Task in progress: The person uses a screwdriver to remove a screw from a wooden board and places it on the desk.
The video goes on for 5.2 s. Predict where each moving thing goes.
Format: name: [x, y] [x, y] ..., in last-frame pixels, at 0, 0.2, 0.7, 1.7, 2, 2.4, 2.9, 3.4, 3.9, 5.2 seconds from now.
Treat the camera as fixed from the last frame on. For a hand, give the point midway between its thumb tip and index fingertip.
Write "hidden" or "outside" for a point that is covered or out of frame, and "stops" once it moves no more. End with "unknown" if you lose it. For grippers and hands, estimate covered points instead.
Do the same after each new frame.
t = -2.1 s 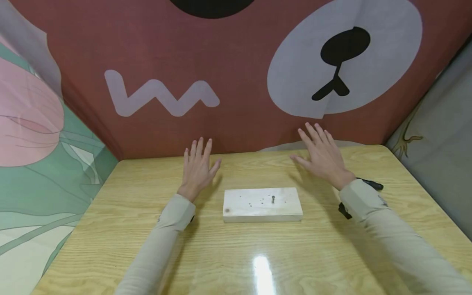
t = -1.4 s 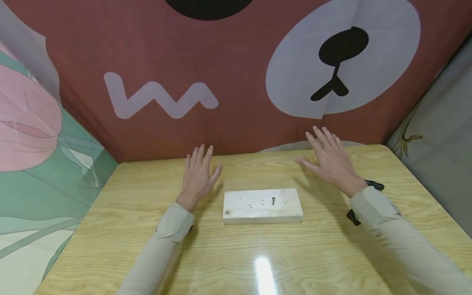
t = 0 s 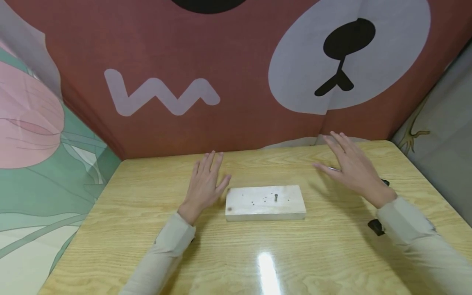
black-handled screwdriver: [384, 182] [384, 182] [384, 182] [384, 182] [384, 182] [384, 182] [384, 182] [384, 182] [384, 182] [347, 172]
left hand: [228, 164] [229, 166] [231, 170] [236, 179] [237, 180] [238, 183] [239, 186] [241, 189] [242, 193] [240, 202]
right hand: [322, 152] [326, 153] [337, 156] [357, 166] [361, 171] [364, 174] [366, 176] stops

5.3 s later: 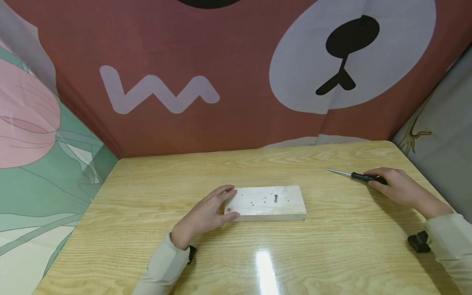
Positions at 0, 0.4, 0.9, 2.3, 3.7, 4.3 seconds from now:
black-handled screwdriver: [358, 176] [357, 175] [352, 172] [335, 168] [320, 164] [309, 167]
right hand: [369, 178] [367, 177] [365, 173] [345, 171] [328, 161] [315, 160]

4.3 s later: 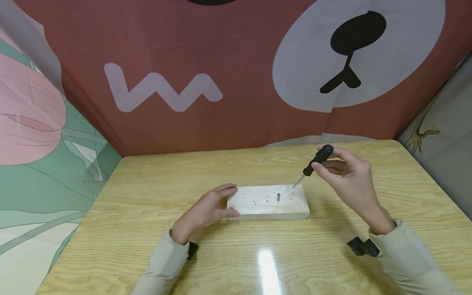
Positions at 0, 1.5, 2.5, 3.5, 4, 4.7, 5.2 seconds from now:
black-handled screwdriver: [313, 166] [284, 171] [282, 170] [283, 171] [281, 171] stops
right hand: [319, 159] [285, 166] [279, 168] stops

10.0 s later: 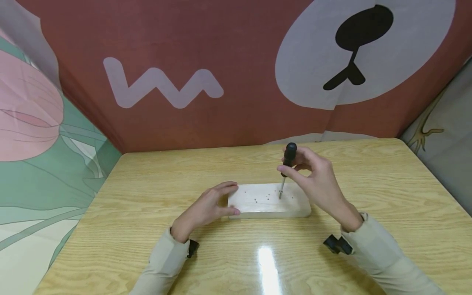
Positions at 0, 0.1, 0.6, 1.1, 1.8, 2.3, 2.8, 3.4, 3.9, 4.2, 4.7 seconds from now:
black-handled screwdriver: [286, 166] [286, 166] [287, 166] [287, 166] [288, 166] [296, 162] [305, 162] [317, 165] [325, 166] [329, 167] [333, 168]
right hand: [284, 162] [284, 161] [284, 161] [284, 161] [287, 161] [295, 160] [305, 161] [318, 164] [329, 167] [334, 169] [338, 170]

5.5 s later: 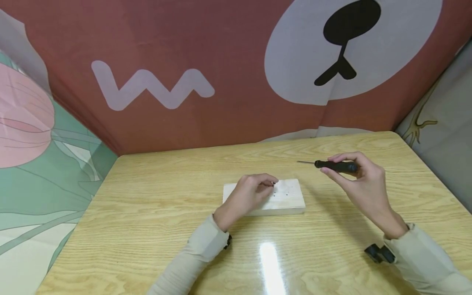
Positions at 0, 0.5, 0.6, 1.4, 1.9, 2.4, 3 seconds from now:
black-handled screwdriver: [327, 165] [330, 164] [331, 164] [336, 164] [335, 166] [335, 168] hidden
small metal screw: [272, 185] [257, 180] [253, 179] [224, 177] [219, 179] [216, 177] hidden
left hand: [278, 186] [262, 182] [258, 181] [230, 179] [224, 180] [220, 179] unknown
right hand: [333, 167] [336, 166] [337, 166] [340, 167] [340, 169] [343, 173] unknown

